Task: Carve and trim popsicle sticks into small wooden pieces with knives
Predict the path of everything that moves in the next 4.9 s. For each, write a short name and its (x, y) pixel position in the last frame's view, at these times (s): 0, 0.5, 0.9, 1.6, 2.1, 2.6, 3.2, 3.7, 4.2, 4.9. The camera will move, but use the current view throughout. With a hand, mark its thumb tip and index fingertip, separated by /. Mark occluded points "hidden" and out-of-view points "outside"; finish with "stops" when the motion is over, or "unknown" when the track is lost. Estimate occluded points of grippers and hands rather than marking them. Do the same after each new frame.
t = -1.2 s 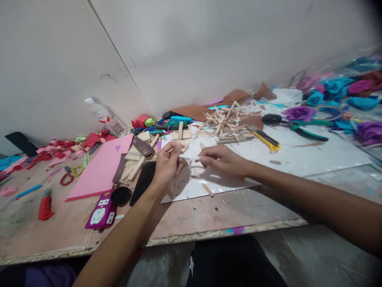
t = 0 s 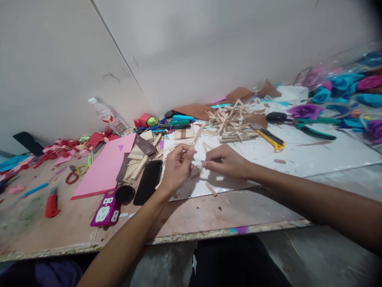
wooden popsicle stick: (196, 140) (191, 139) (191, 141) (190, 142) (189, 142) (191, 143) (192, 144) (198, 141) (201, 147) (199, 144)
thin roll of tape: (198, 163) (198, 152) (198, 153) (198, 152) (198, 151) (198, 155) (197, 160) (199, 159) (200, 162) (202, 162)
left hand: (198, 149)/(194, 155) (193, 147)/(192, 153) (196, 150)/(195, 157) (197, 151)/(195, 157) (196, 150)/(194, 157) (197, 150)/(195, 156) (198, 152)/(195, 157) (201, 151)/(198, 157) (204, 153)/(202, 160) (201, 154)/(197, 163)
right hand: (201, 164)/(211, 172) (203, 155)/(201, 150) (203, 156)/(201, 155) (202, 157)/(200, 155) (202, 158)/(201, 158) (204, 154)/(202, 154) (200, 163)/(202, 162) (203, 155)/(204, 157) (205, 158)/(208, 160) (202, 185)/(204, 185)

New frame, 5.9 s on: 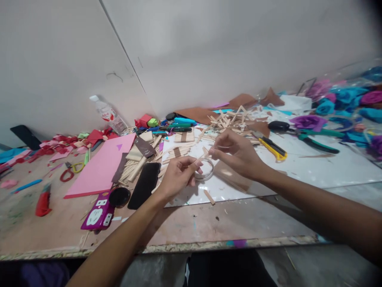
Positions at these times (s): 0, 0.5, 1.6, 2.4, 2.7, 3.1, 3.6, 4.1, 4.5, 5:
wooden popsicle stick: (204, 156) (210, 160) (210, 162) (212, 160) (212, 161) (211, 162) (212, 163) (212, 162) (210, 161) (202, 154)
left hand: (203, 161)/(202, 171) (210, 168)/(210, 176) (214, 168)/(210, 181) (212, 169)/(211, 179) (209, 168)/(211, 180) (209, 172)/(212, 182) (210, 173)/(212, 184) (216, 172)/(213, 184) (210, 169)/(210, 179) (203, 164)/(206, 172)
right hand: (210, 152)/(217, 150) (211, 153)/(223, 151) (212, 154)/(224, 149) (211, 159)/(222, 147) (211, 159)/(223, 146) (211, 159)/(222, 146) (210, 159)/(223, 147) (211, 160)/(221, 149) (213, 152)/(222, 145) (204, 167)/(207, 168)

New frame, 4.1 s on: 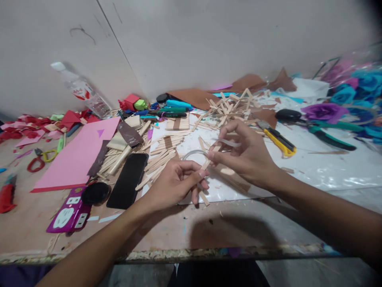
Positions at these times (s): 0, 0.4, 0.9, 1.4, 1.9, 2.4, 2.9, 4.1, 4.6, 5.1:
wooden popsicle stick: (209, 159) (207, 157) (197, 147) (205, 151) (206, 151) (206, 151) (213, 169) (202, 149) stops
left hand: (213, 172)/(208, 185) (206, 166)/(205, 178) (198, 161)/(200, 170) (203, 169)/(207, 172) (201, 173)/(208, 170) (205, 167)/(208, 179) (213, 189)/(211, 201) (206, 166)/(204, 167) stops
right hand: (208, 156)/(222, 142) (211, 146)/(224, 137) (198, 165)/(202, 165) (196, 169)/(202, 166) (197, 168)/(204, 162) (204, 163)/(206, 166) (209, 187)/(201, 182) (204, 160)/(204, 166) (206, 161)/(205, 169) (205, 159)/(206, 169)

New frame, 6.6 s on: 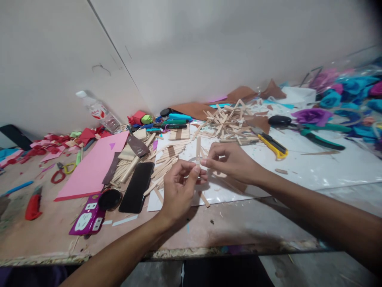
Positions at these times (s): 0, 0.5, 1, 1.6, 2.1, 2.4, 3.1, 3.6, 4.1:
wooden popsicle stick: (198, 154) (205, 156) (204, 154) (206, 155) (204, 162) (205, 158) (201, 162) (204, 164) (203, 161)
left hand: (202, 166)/(200, 170) (204, 168)/(202, 174) (204, 169)/(205, 174) (207, 171)/(211, 180) (207, 179)/(215, 186) (207, 176)/(215, 182) (208, 180)/(214, 187) (205, 177)/(211, 182) (208, 174)/(207, 179)
right hand: (201, 161)/(209, 167) (202, 166)/(202, 170) (201, 167)/(207, 170) (203, 167)/(209, 170) (203, 175)/(211, 179) (203, 172)/(210, 174) (204, 173)/(209, 176) (203, 175)/(209, 176) (204, 160)/(208, 167)

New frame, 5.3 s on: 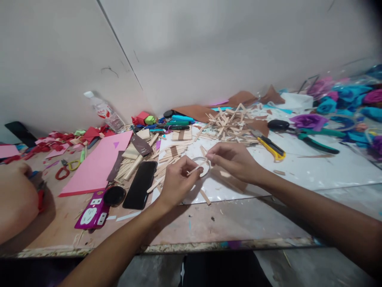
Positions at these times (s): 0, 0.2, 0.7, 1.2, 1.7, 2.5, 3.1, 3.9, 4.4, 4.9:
wooden popsicle stick: (203, 163) (203, 162) (195, 150) (178, 141) (188, 144) (191, 151) (205, 159) (205, 162) (205, 160) (216, 145)
thin roll of tape: (199, 167) (199, 167) (199, 167) (195, 164) (196, 161) (210, 163) (214, 169) hidden hidden (190, 153)
left hand: (204, 169)/(198, 171) (204, 165)/(197, 165) (195, 157)/(194, 162) (182, 147)/(182, 152) (189, 152)/(191, 156) (195, 160)/(194, 166) (204, 171)/(202, 178) (204, 168)/(203, 174) (204, 166)/(204, 175) (193, 156)/(191, 149)
right hand: (207, 156)/(209, 160) (208, 155)/(207, 157) (211, 151)/(208, 137) (205, 175)/(204, 176) (205, 171)/(196, 164) (207, 152)/(202, 150) (211, 144)/(210, 151) (207, 156)/(211, 161) (208, 152)/(211, 158) (213, 142)/(218, 150)

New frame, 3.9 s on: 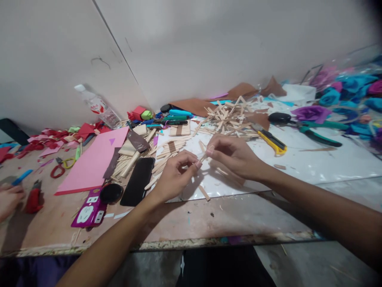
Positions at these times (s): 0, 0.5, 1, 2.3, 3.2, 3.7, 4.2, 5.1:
wooden popsicle stick: (204, 157) (203, 155) (215, 139) (199, 158) (209, 156) (207, 159) (204, 156) (204, 160)
left hand: (203, 164)/(202, 170) (203, 162)/(202, 171) (191, 152)/(189, 145) (150, 173)/(142, 154) (206, 161)/(207, 152) (204, 163)/(205, 160) (201, 160)/(202, 160) (198, 160)/(199, 162)
right hand: (206, 151)/(209, 156) (207, 147)/(210, 154) (212, 137)/(217, 145) (207, 150)/(212, 157) (208, 147)/(213, 156) (207, 150)/(208, 153) (207, 156)/(206, 155) (207, 159)/(207, 159)

